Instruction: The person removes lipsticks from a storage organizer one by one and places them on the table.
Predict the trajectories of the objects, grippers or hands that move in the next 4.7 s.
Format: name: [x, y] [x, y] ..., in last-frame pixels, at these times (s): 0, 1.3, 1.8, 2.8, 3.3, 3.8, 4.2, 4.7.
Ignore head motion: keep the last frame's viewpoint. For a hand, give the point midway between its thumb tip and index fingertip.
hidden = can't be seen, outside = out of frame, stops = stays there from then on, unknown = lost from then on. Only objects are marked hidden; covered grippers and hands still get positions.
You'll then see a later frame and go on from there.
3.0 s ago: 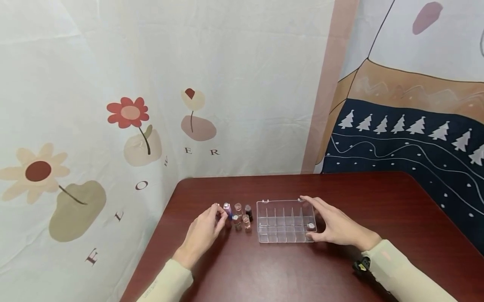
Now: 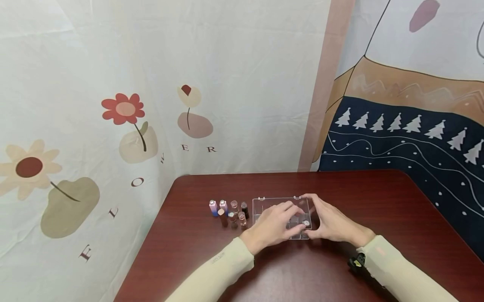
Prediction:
clear lipstick tube with silver cap: [306, 224] [305, 224] [306, 224] [303, 222] [289, 217] [264, 214] [240, 215] [219, 213]
left hand: [297, 222] [301, 224] [301, 224] [298, 218] [284, 214] [257, 210] [231, 210] [209, 207]

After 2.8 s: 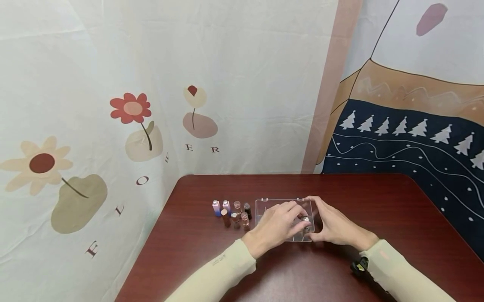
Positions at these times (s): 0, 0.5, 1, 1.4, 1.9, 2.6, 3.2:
clear lipstick tube with silver cap: [306, 223] [292, 218] [267, 215] [243, 215] [223, 212] [213, 217] [215, 219]
left hand: [301, 220] [287, 215] [261, 210] [234, 210] [212, 206] [204, 212] [206, 215]

